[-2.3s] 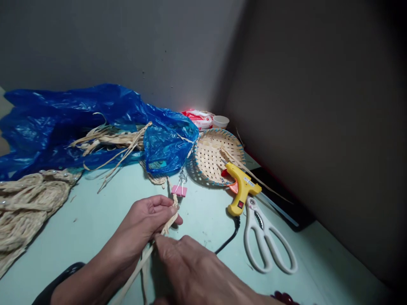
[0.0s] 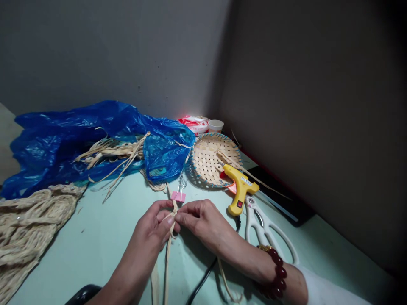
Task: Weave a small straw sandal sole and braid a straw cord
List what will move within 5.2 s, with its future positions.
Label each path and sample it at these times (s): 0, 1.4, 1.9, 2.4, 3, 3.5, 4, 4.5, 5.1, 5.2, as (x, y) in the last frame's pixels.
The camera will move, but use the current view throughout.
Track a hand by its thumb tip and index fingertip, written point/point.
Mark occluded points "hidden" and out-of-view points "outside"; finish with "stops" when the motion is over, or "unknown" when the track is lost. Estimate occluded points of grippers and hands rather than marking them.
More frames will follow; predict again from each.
braided straw cord with loose strands: (173, 219) (177, 219) (181, 228) (182, 224) (183, 225) (182, 225) (180, 231) (182, 228) stops
left hand: (181, 211)/(175, 206) (164, 249)/(181, 230) (174, 216)/(176, 226) (190, 217)/(184, 223) (182, 217)/(180, 230) (185, 216)/(178, 229) (188, 222)/(181, 226) (189, 225)/(182, 236) (183, 223)/(178, 248) (183, 225)/(180, 247)
right hand: (177, 215)/(176, 232) (180, 218)/(180, 233) (181, 219)/(184, 231) (184, 216)/(183, 229) (192, 221)/(193, 231) (190, 254)/(177, 248) (185, 222)/(181, 213) (192, 229)/(190, 236) (188, 222)/(190, 233) (189, 226)/(194, 237)

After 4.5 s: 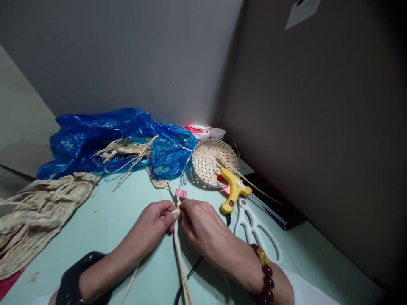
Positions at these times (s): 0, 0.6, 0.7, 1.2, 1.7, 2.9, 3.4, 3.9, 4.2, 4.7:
left hand: (184, 214)/(177, 223) (178, 211)/(172, 232) (179, 213)/(173, 232) (171, 235)/(183, 234) (175, 209)/(173, 221) (181, 216)/(177, 228) (180, 212)/(174, 221) (185, 216)/(174, 225) (182, 217)/(178, 227) (180, 223)/(179, 240)
right hand: (186, 218)/(184, 224) (183, 212)/(184, 222) (183, 216)/(186, 225) (184, 213)/(191, 226) (182, 211)/(179, 224) (187, 234)/(178, 232) (181, 209)/(182, 220) (187, 216)/(182, 228) (181, 213)/(182, 222) (184, 217)/(184, 229)

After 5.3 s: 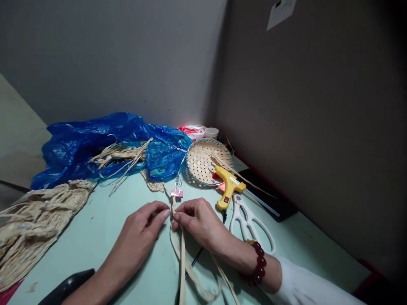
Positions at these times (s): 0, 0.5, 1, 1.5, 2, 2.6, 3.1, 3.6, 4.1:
left hand: (173, 212)/(173, 217) (176, 219)/(176, 231) (174, 221)/(171, 231) (178, 217)/(174, 230) (177, 218)/(176, 227) (172, 219)/(168, 240) (171, 240)/(178, 244) (174, 219)/(173, 231) (178, 217)/(175, 232)
right hand: (177, 216)/(172, 228) (179, 216)/(179, 229) (188, 233)/(184, 233) (174, 246)/(169, 239) (174, 218)/(172, 225) (180, 218)/(175, 227) (183, 221)/(194, 229) (181, 222)/(180, 232) (181, 220)/(175, 235)

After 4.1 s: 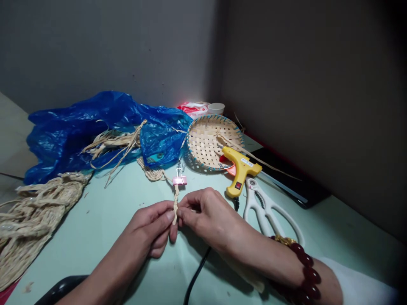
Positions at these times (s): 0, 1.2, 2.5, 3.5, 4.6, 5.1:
left hand: (179, 209)/(177, 227) (178, 208)/(173, 222) (180, 212)/(173, 225) (178, 218)/(174, 235) (163, 262)/(183, 230) (176, 212)/(175, 226)
right hand: (184, 212)/(177, 230) (184, 209)/(184, 222) (182, 250)/(173, 236) (181, 213)/(180, 235) (181, 219)/(195, 231) (180, 212)/(174, 229)

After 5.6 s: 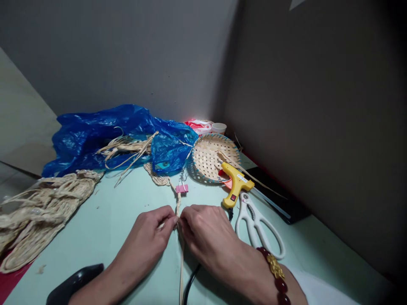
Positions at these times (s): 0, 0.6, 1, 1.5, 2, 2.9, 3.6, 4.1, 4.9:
left hand: (179, 215)/(175, 233) (181, 219)/(177, 235) (184, 218)/(180, 228) (179, 220)/(181, 232) (179, 221)/(177, 237) (177, 222)/(174, 237) (164, 260)/(180, 234) (180, 213)/(179, 223) (181, 222)/(175, 239)
right hand: (183, 222)/(187, 231) (179, 241)/(174, 238) (170, 249)/(167, 242) (180, 228)/(181, 235) (181, 218)/(179, 230) (183, 218)/(184, 226) (181, 219)/(177, 227) (183, 217)/(177, 226) (186, 237)/(183, 238)

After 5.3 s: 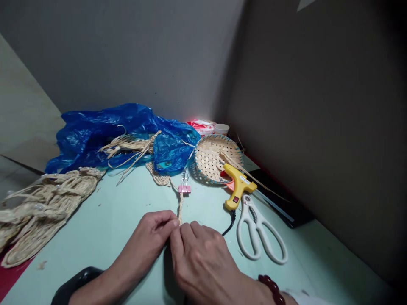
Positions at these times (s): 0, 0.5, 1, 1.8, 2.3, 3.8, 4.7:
left hand: (185, 220)/(178, 235) (182, 223)/(178, 234) (180, 219)/(176, 240) (174, 228)/(177, 238) unknown
right hand: (178, 246)/(172, 240) (175, 237)/(178, 242) (180, 223)/(184, 233) (182, 219)/(184, 226) (186, 222)/(181, 228) (169, 253)/(167, 256) (183, 215)/(183, 224)

